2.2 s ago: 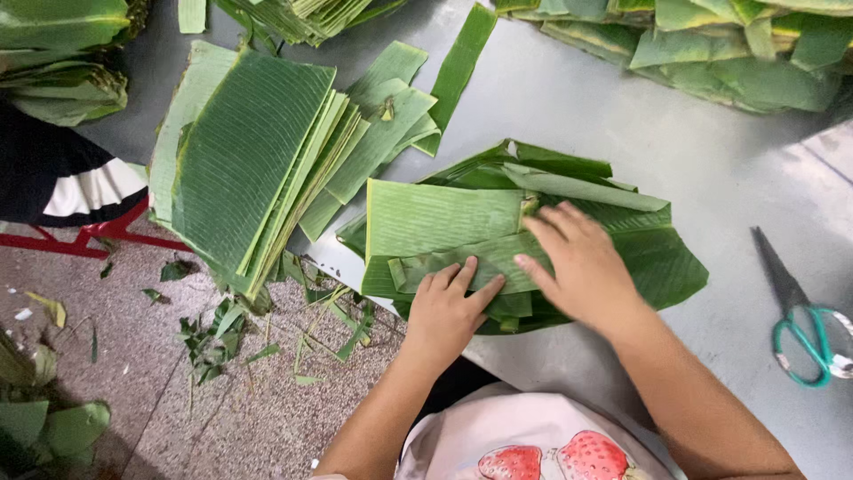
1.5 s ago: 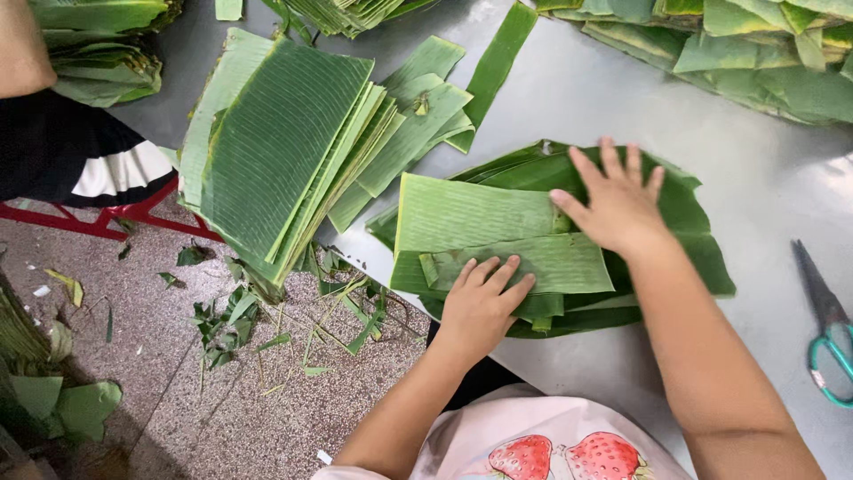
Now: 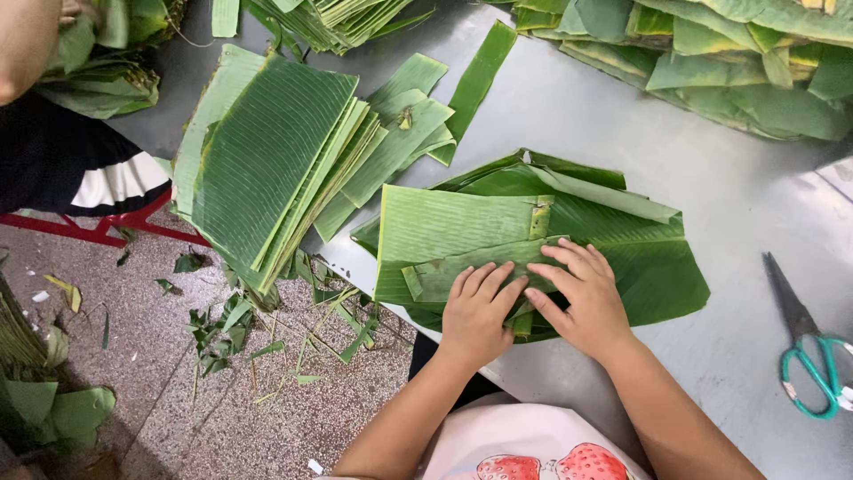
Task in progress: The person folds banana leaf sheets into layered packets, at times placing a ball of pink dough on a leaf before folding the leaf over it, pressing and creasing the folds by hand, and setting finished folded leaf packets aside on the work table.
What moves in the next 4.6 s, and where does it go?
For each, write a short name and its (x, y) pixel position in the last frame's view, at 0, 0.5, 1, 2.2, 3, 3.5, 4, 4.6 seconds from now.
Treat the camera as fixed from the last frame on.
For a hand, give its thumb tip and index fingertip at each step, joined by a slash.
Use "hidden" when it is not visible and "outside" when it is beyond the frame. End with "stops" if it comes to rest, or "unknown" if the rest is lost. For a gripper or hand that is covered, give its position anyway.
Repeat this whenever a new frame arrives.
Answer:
dark green banana leaf wrapper: hidden hidden hidden outside (489, 212) (527, 215) (501, 255) (516, 242)
pink dough ball: hidden hidden hidden hidden (479, 233) (499, 238) (508, 258) (508, 258)
left hand: (505, 316)/(523, 277) (505, 319)/(524, 275) (506, 319)/(524, 277) outside (504, 350)/(511, 335) (480, 342)/(487, 287) (521, 353)/(529, 331) (382, 305)/(373, 297)
right hand: (530, 293)/(532, 267) (535, 289)/(533, 266) (530, 294)/(532, 266) (549, 335)/(528, 285) (563, 287)/(543, 251) (622, 211)/(611, 197) (585, 309)/(564, 293) (555, 321)/(536, 277)

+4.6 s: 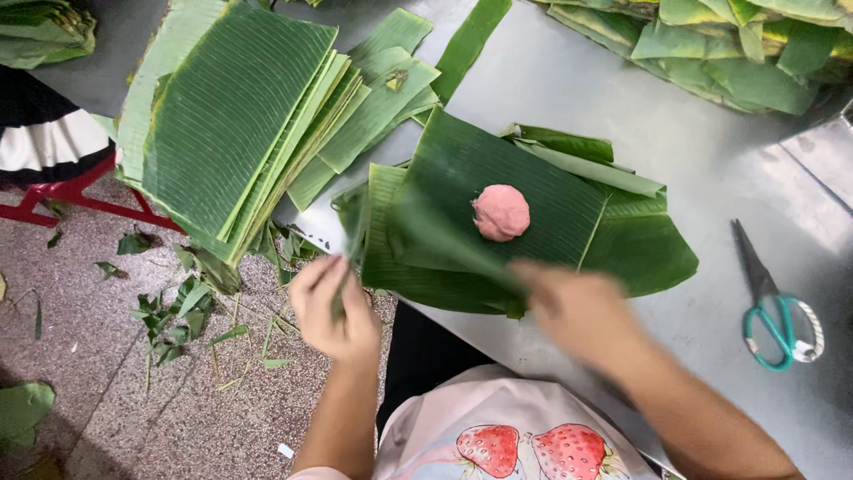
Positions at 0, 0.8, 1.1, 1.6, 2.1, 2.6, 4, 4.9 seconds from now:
dark green banana leaf wrapper: (500, 213) (493, 226) (507, 204) (503, 228) (511, 234) (516, 265) (511, 201) (522, 142)
light green folded leaf piece: (384, 220) (381, 212) (406, 210) (401, 172) (378, 248) (388, 260) hidden hidden
large oval dark green leaf: (626, 240) (626, 240) (626, 240) (626, 240) (498, 305) (493, 312) (511, 264) (511, 264)
left hand: (363, 278)/(355, 270) (447, 296)/(453, 275) (447, 271)/(456, 265) (448, 269)/(456, 239) (464, 245)/(447, 203) (453, 293)/(464, 275) (450, 203)/(448, 193) (448, 131)/(442, 123)
right hand: (538, 291)/(519, 248) (568, 307)/(560, 285) (564, 276)/(564, 259) (570, 331)/(560, 287) (562, 255)/(562, 228) (523, 307)/(521, 276) (536, 215)/(556, 172) (556, 169)/(562, 133)

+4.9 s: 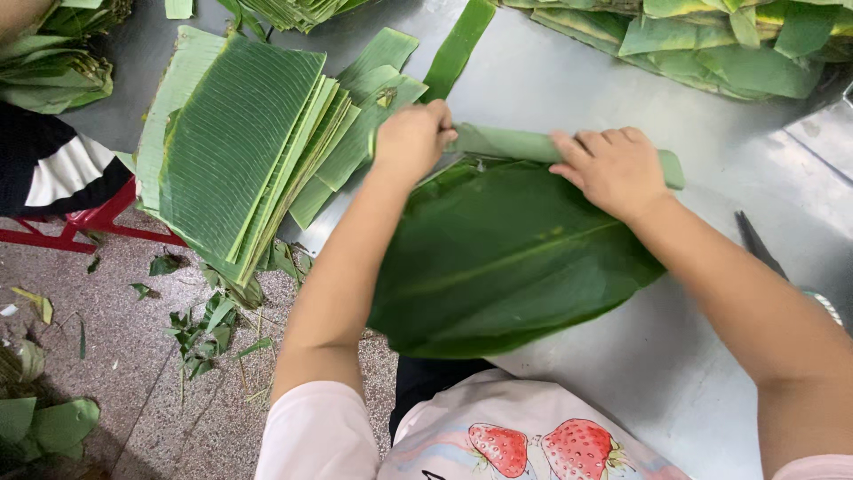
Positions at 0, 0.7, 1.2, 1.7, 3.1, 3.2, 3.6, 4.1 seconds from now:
dark green banana leaf wrapper: (520, 144) (560, 138) (527, 233) (559, 247) hidden hidden hidden hidden
large oval dark green leaf: (507, 260) (507, 260) (507, 260) (507, 260) (513, 237) (504, 235) stops
blue-green ribbed banana leaf sheet: (237, 140) (237, 140) (237, 140) (237, 140) (237, 140) (237, 140) (237, 131) (353, 123)
left hand: (446, 139)/(440, 131) (455, 158)/(456, 130) (468, 225)/(458, 199) (504, 263)/(510, 234) (515, 282)/(502, 229) (512, 271)/(500, 223) (279, 158)/(241, 141) (395, 209)/(391, 206)
right hand: (557, 169)/(560, 133) (652, 127)/(670, 78) (577, 240)/(602, 153) (626, 228)/(609, 193) unknown

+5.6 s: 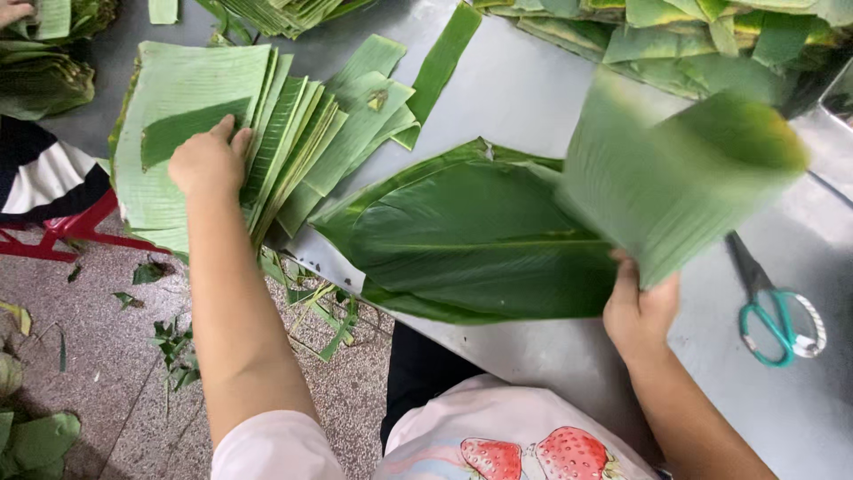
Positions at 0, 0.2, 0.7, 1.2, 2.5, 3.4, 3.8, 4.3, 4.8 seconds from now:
blue-green ribbed banana leaf sheet: (673, 173) (523, 231) hidden hidden (579, 245) (579, 245) (561, 262) (554, 254) (571, 251)
banana leaf sheet with brown edge: (187, 133) (187, 128) (533, 239) (532, 247) (478, 225) (478, 223) (482, 224) (415, 237) (428, 231)
small dark green leaf strip: (187, 131) (183, 128) (522, 251) (508, 261) hidden hidden hidden hidden hidden
narrow torn leaf strip: hidden hidden (409, 195) hidden (367, 227) hidden hidden hidden hidden
left hand: (251, 126)/(229, 112) (229, 127)/(228, 111) (467, 304)/(492, 292) (422, 297)/(438, 260) (360, 271)/(352, 267) (389, 311)/(380, 272) (483, 275)/(507, 236) (516, 281)/(505, 228) (526, 281)/(514, 227)
right hand: (623, 265)/(626, 235) (592, 297)/(573, 251) (565, 312)/(568, 271) (568, 317)/(564, 282) (460, 267)/(470, 209) (474, 241)/(482, 194) (601, 200)/(601, 197) (587, 207)/(594, 206) (585, 201)/(589, 205)

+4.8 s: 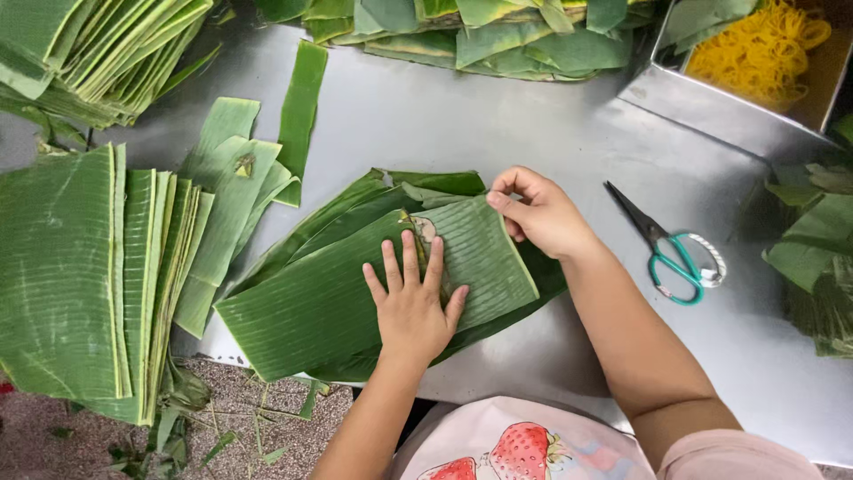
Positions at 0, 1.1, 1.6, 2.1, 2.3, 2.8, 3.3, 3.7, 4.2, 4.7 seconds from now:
blue-green ribbed banana leaf sheet: (477, 260) (477, 260) (477, 260) (477, 260) (474, 257) (486, 278) (399, 327) stops
banana leaf sheet with brown edge: (320, 296) (320, 296) (320, 296) (320, 296) (335, 300) (345, 293) (331, 306) stops
left hand: (463, 287)/(435, 240) (467, 279)/(445, 231) (476, 280)/(453, 231) (427, 331)/(405, 281) (405, 353)/(394, 296) (395, 322)/(413, 284) (419, 333)/(427, 302) (425, 327)/(428, 302) (417, 301)/(403, 279) (207, 279)/(118, 252)
right hand: (491, 196)/(497, 197) (532, 204)/(541, 200) (730, 106)/(707, 110) (414, 345)/(403, 311) (490, 318)/(459, 270) (497, 326)/(489, 279) (461, 254)/(459, 198) (471, 193)/(463, 155) (469, 307)/(445, 275) (467, 310)/(443, 278)

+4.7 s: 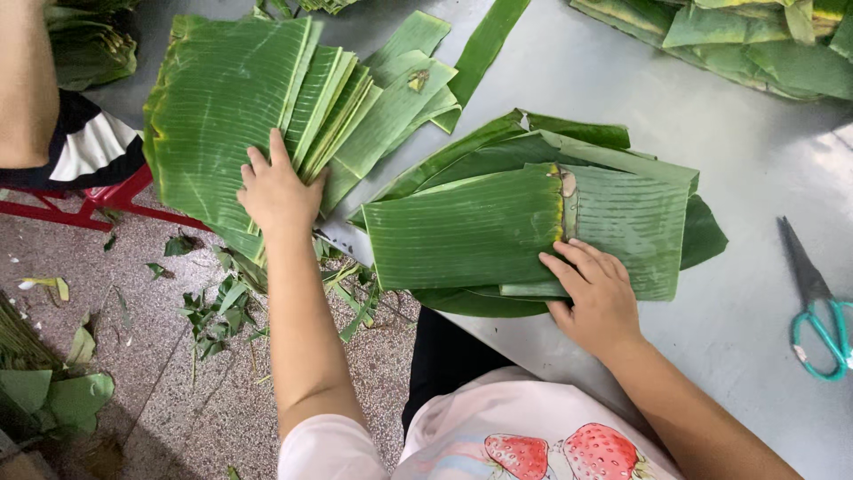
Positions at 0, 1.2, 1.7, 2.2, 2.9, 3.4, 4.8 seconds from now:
stack of cut banana leaf sheets: (247, 127) (303, 98) (309, 91) (307, 87) (304, 106) (264, 93) outside
left hand: (326, 179)/(270, 127) (371, 165)/(366, 110) (301, 230)/(297, 227) (375, 159)/(326, 116) (381, 170)/(331, 100) (269, 122)/(253, 93) outside
right hand: (553, 297)/(545, 257) (554, 299)/(545, 256) (551, 299)/(542, 257) (552, 296)/(543, 254) (554, 295)/(544, 254) (551, 295)/(543, 254) (561, 334)/(551, 290)

